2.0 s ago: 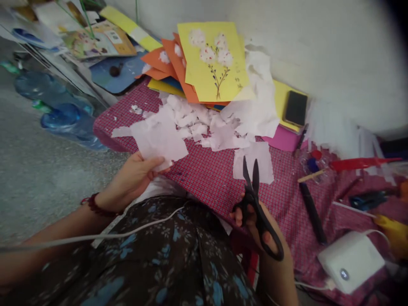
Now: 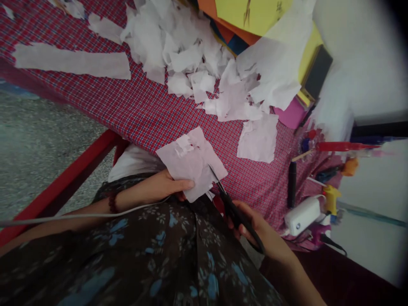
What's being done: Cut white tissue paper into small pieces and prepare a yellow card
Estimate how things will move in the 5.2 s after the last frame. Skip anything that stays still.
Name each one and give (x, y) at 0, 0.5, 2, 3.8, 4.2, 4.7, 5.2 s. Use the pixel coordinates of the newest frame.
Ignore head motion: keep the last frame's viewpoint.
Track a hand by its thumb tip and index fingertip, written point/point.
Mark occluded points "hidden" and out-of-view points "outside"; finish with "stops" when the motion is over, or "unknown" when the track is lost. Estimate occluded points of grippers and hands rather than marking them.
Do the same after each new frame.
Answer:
black scissors: (232, 209) (229, 201) (223, 196) hidden (232, 226) (227, 214) (226, 212)
white tissue paper sheet: (190, 163) (189, 165) (194, 177) (191, 161) (190, 160) (191, 163) (194, 174)
right hand: (241, 228)/(224, 210) (239, 221)/(221, 207) (219, 205)/(216, 205) unknown

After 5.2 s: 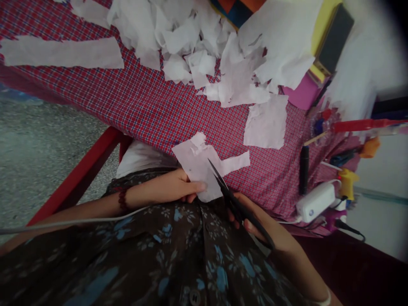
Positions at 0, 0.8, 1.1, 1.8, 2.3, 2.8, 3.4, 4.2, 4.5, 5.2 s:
black scissors: (235, 202) (234, 204) (231, 198) (228, 194) (247, 178) (250, 181) (252, 207) (247, 209) (243, 212) (241, 210)
white tissue paper sheet: (199, 166) (200, 165) (202, 172) (202, 173) (199, 170) (160, 125) (180, 151) (179, 156) (183, 159) (186, 160)
left hand: (210, 186)/(194, 200) (210, 184)/(195, 199) (210, 191)/(197, 202) (208, 193)/(198, 202) (207, 191)/(196, 199) (192, 157)/(187, 169) (193, 170)/(194, 178) (204, 179)/(202, 189) (204, 180)/(201, 191) (205, 189)/(201, 194)
right hand: (246, 222)/(228, 210) (242, 223)/(228, 210) (240, 217)/(222, 203) (227, 206)/(219, 198) (260, 194)/(227, 179) (266, 198)/(230, 185) (266, 222)/(241, 212) (257, 234)/(237, 214) (245, 233)/(233, 211) (235, 221)/(230, 206)

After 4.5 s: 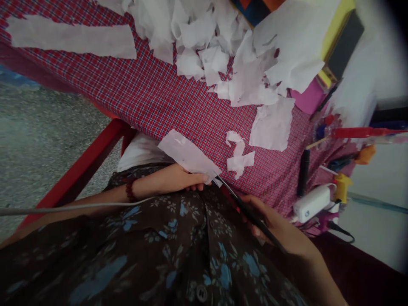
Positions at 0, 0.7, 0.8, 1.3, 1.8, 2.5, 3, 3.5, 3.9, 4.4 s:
black scissors: (245, 210) (243, 208) (243, 207) (242, 207) (240, 206) (235, 206) (229, 201) (225, 188) (246, 180) (251, 186)
white tissue paper sheet: (189, 156) (191, 157) (191, 157) (192, 159) (196, 162) (194, 161) (199, 166) (197, 164) (161, 136) outside
left hand: (209, 178)/(204, 188) (210, 186)/(204, 191) (208, 184)/(203, 187) (200, 172)/(195, 178) (204, 179)/(199, 181) (192, 166)/(188, 178) (200, 174)/(197, 182) (203, 173)/(200, 181) (181, 150)/(182, 148) outside
right hand: (247, 230)/(235, 209) (238, 219)/(232, 204) (238, 218)/(232, 203) (239, 223)/(227, 201) (231, 221)/(222, 200) (228, 221)/(220, 195) (223, 214)/(214, 193) (229, 211)/(215, 189) (271, 208)/(223, 180) (279, 217)/(230, 177)

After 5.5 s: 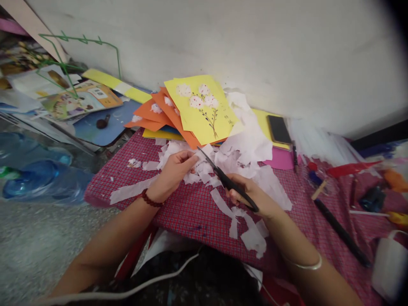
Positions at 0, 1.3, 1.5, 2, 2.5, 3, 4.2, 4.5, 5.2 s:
white tissue paper sheet: (200, 159) (195, 154) (196, 156) (197, 164) (191, 156) (197, 163) (194, 158) (196, 157) (199, 163)
left hand: (200, 158)/(198, 162) (193, 157)/(183, 159) (196, 159)/(187, 161) (200, 162)/(192, 163) (191, 157)/(185, 156) (199, 163)/(194, 164) (193, 160)/(189, 162) (194, 160)/(190, 162) (198, 168)/(195, 169)
right hand: (227, 192)/(221, 186) (237, 197)/(228, 195) (235, 200)/(226, 197) (229, 196)/(224, 194) (234, 197)/(225, 193) (228, 200)/(224, 196) (247, 191)/(230, 192) (234, 201)/(231, 199) (225, 203)/(221, 193)

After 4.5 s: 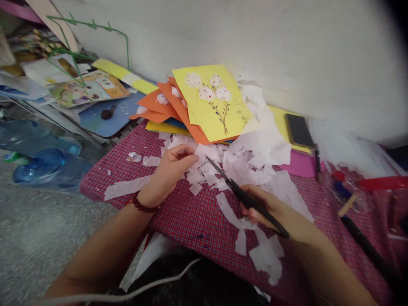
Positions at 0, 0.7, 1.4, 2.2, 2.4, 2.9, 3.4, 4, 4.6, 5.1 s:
black scissors: (241, 194) (236, 195) (240, 191) (237, 192) (237, 191) (238, 193) (237, 192) (240, 188) (311, 167) (301, 169)
white tissue paper sheet: (201, 155) (204, 162) (202, 160) (204, 163) (199, 153) (201, 156) (204, 162) hidden hidden hidden
left hand: (199, 158)/(194, 159) (203, 167)/(200, 168) (199, 164)/(195, 164) (204, 166)/(201, 165) (199, 156)/(194, 156) (201, 159)/(196, 159) (205, 164)/(200, 164) (201, 163)/(201, 146) (167, 128)/(176, 161) (126, 192)/(125, 197)
right hand: (246, 212)/(240, 208) (234, 213)/(228, 199) (237, 208)/(232, 190) (240, 211)/(232, 199) (242, 210)/(234, 200) (244, 209)/(236, 205) (241, 209)/(236, 205) (254, 208)/(239, 205) (334, 178)/(280, 170) (312, 176)/(281, 169)

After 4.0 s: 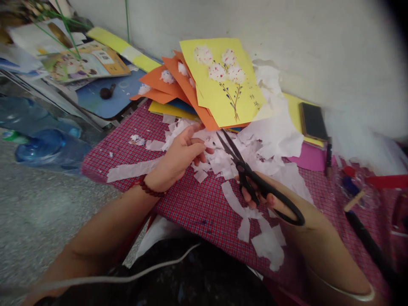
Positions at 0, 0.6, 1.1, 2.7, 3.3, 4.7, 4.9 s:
black scissors: (250, 178) (335, 158) (318, 161) (295, 153) (272, 189) (242, 187) (243, 185)
long white tissue paper strip: (132, 170) (132, 170) (132, 170) (128, 171) (150, 161) (193, 166) (190, 160)
left hand: (208, 150)/(209, 131) (175, 106)/(182, 145) (129, 175)/(128, 180) (131, 172)/(132, 175) (160, 164)/(157, 162) (198, 165)/(191, 163) (187, 163)/(181, 161)
right hand: (266, 198)/(247, 194) (363, 171)/(296, 160) (331, 168)/(294, 160) (304, 164)/(285, 165) (273, 219)/(251, 180) (241, 202)/(231, 191) (245, 205)/(231, 192)

